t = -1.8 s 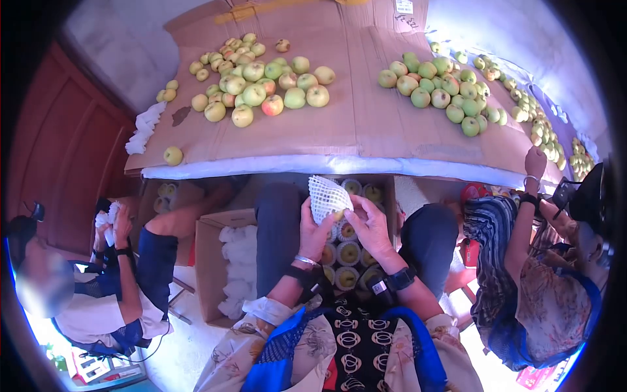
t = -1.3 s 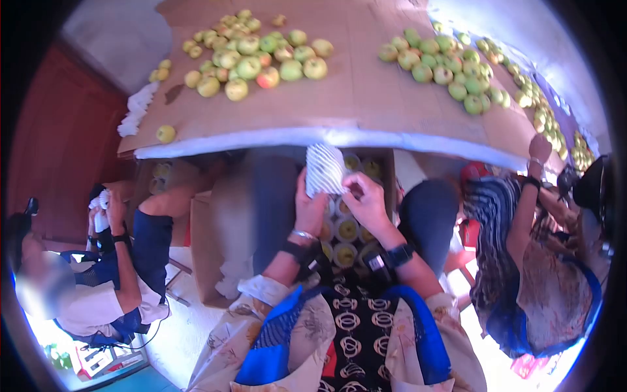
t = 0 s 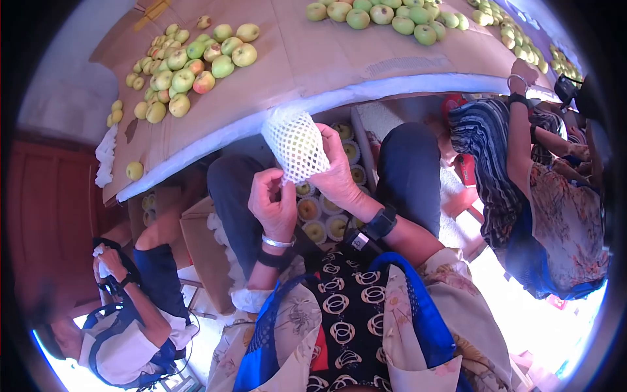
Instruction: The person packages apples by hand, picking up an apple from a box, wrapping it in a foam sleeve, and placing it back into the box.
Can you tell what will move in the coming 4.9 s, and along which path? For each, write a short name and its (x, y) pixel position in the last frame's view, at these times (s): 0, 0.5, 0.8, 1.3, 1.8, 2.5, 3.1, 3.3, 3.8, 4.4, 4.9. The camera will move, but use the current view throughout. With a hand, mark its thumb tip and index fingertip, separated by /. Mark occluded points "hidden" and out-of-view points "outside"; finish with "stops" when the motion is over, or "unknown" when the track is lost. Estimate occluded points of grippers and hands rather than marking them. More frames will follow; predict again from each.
yellow-green apple: (299, 152) (304, 158) (293, 170) (283, 179) (284, 177) (286, 180) (295, 178) (294, 178) (296, 189) (291, 201) (294, 200)
white foam net sleeve: (296, 145) (300, 156) (296, 170) (283, 181) (282, 183) (280, 185) (291, 184) (291, 184) (288, 192) (295, 204) (296, 203)
left hand: (286, 179)/(280, 172) (258, 138)/(247, 116) (266, 149)/(287, 140) (271, 171)/(286, 154) (260, 170)/(281, 156) (253, 170)/(275, 157) (268, 169)/(292, 161) (265, 171)/(286, 159) (272, 177)/(290, 167) (273, 180)/(294, 162) (272, 188)/(294, 174)
right hand: (290, 172)/(310, 126) (300, 173)/(299, 136) (302, 182)/(299, 152) (310, 195)/(296, 162) (292, 195)/(294, 180) (288, 202)/(290, 182) (297, 193)/(302, 182) (300, 195)/(302, 183) (297, 195)/(297, 185) (302, 180)/(299, 186) (302, 181)/(300, 184)

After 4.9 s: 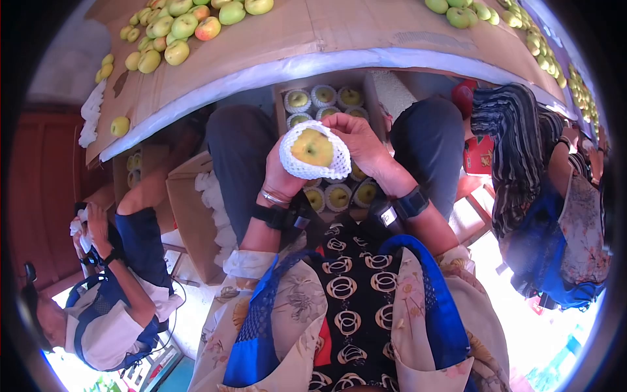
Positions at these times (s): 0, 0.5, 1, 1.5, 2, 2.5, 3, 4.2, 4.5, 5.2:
yellow-green apple: (312, 149) (311, 137) (311, 141) (313, 141) (317, 140) (321, 140) (322, 141) (304, 134) (299, 132) (298, 131)
white foam net sleeve: (313, 154) (311, 142) (313, 140) (315, 138) (319, 137) (312, 140) (319, 143) (304, 143) (299, 141) (298, 139)
left hand: (285, 132)/(315, 118) (281, 131)/(297, 120) (279, 128)/(304, 119) (280, 123)/(306, 115) (294, 126)/(308, 121) (295, 128)/(309, 122) (296, 126)/(318, 118) (277, 127)/(307, 117) (273, 122)/(300, 117) (269, 127)/(293, 114)
right hand: (323, 127)/(319, 132) (353, 108)/(350, 107) (335, 137)/(335, 133) (325, 144)/(324, 122) (322, 147)/(321, 116) (314, 153)/(314, 121) (337, 125)/(332, 115) (341, 139)/(339, 129) (330, 151)/(332, 133) (315, 171)/(323, 158)

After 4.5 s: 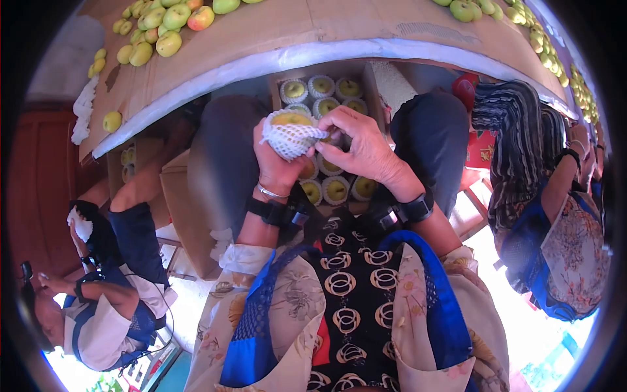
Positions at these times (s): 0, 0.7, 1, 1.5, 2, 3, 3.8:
yellow-green apple: (291, 126) (289, 125) (293, 128) (307, 128) (299, 158) (291, 166) (295, 139)
white foam net sleeve: (291, 136) (289, 134) (293, 136) (305, 132) (300, 162) (294, 170) (295, 142)
left hand: (264, 117)/(292, 111) (260, 121)/(285, 108) (259, 124)/(287, 106) (274, 128)/(301, 112) (286, 141)/(301, 135) (281, 150)/(297, 143) (251, 143)/(281, 132)
right hand: (322, 147)/(324, 129) (307, 167)/(314, 154) (309, 155)/(332, 89) (293, 158)/(332, 87) (299, 181)/(298, 123) (293, 196)/(280, 132) (305, 140)/(300, 134)

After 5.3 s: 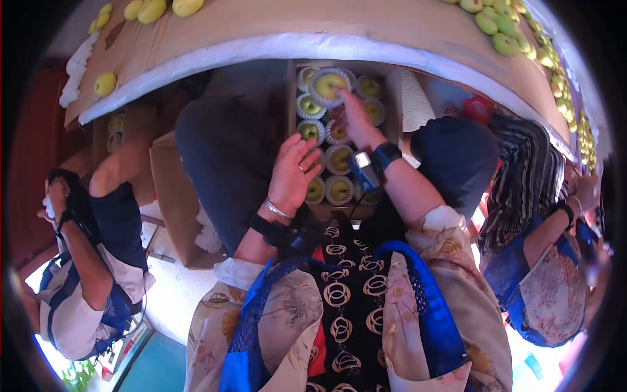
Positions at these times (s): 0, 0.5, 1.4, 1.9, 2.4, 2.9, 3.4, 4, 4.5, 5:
yellow-green apple: (330, 86) (310, 71) (310, 73) (308, 71) (309, 70) (311, 70) (311, 71) hidden hidden hidden
white foam net sleeve: (330, 88) (309, 74) (308, 76) (307, 74) (309, 73) (309, 73) (310, 74) hidden hidden hidden
white foam net sleeve: hidden hidden hidden hidden hidden hidden hidden (209, 236) (209, 236) (200, 221)
left hand: (299, 144)/(301, 136) (298, 135)/(303, 128) (297, 134)/(304, 128) (300, 130)/(307, 124) (301, 132)/(308, 126) (301, 134)/(307, 127) (301, 134)/(308, 128) (173, 207)/(171, 202) (211, 242)/(202, 233) (200, 226)/(193, 219)
right hand: (335, 91)/(333, 96) (314, 71)/(315, 79) (310, 71)/(318, 70) (309, 66)/(317, 68) (311, 66)/(317, 67) (314, 66)/(322, 65) (318, 63)/(329, 64) (322, 127)/(322, 127) (326, 118)/(323, 118) (329, 103)/(323, 103)

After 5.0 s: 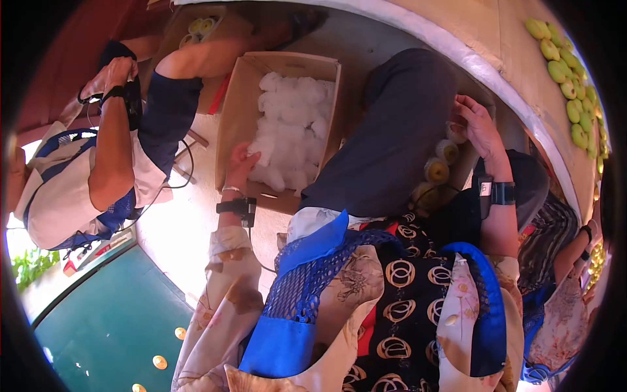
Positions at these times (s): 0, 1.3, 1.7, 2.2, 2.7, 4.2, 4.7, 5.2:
white foam net sleeve: (262, 150) (524, 146) (526, 141) (522, 164) (523, 146) (508, 124) (515, 136) (544, 83)
left hand: (259, 155)/(252, 145) (499, 143)/(507, 131) (494, 131)/(498, 128) (492, 152)/(501, 153) (479, 132)/(489, 130) (476, 121)/(475, 99) (487, 109)/(488, 107) (535, 74)/(531, 62)
right hand: (458, 102)/(450, 100) (509, 140)/(517, 121) (521, 148)/(515, 127) (514, 147)/(502, 143) (528, 130)/(522, 127) (506, 131)/(494, 118) (513, 143)/(516, 131) (543, 78)/(538, 81)

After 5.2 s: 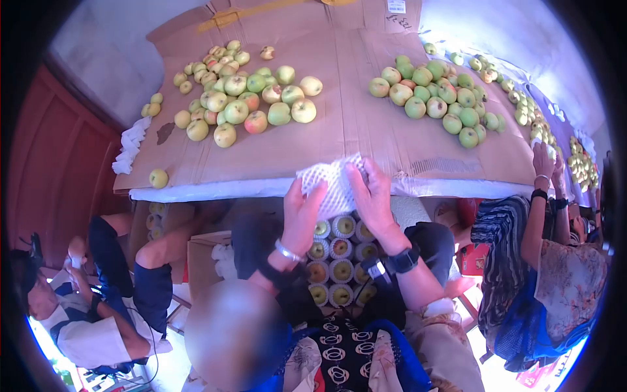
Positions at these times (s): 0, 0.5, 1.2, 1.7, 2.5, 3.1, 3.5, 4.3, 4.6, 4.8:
white foam net sleeve: (331, 186) (311, 143) (251, 140) (284, 207) (306, 223) (335, 222) (340, 276) (359, 229) (353, 224) (339, 221)
yellow apple with red blush: (304, 111) (304, 111) (302, 119) (367, 186) (366, 214) (325, 248) (319, 261) (317, 254) (320, 248) (324, 254)
left hand: (324, 186)/(324, 173) (294, 136)/(295, 132) (234, 146)/(241, 141) (267, 210)/(276, 201) (287, 227)/(292, 218) (310, 243)/(323, 228) (307, 245)/(323, 246) (291, 261)/(319, 227) (304, 257)/(321, 225) (323, 264)/(320, 226)
right hand: (349, 169)/(351, 172) (325, 127)/(330, 123) (293, 124)/(306, 106) (399, 177)/(357, 170) (394, 208)/(378, 200) (342, 250)/(337, 239) (335, 254)/(338, 251) (467, 205)/(450, 192) (454, 217)/(436, 205) (337, 280)/(331, 242)

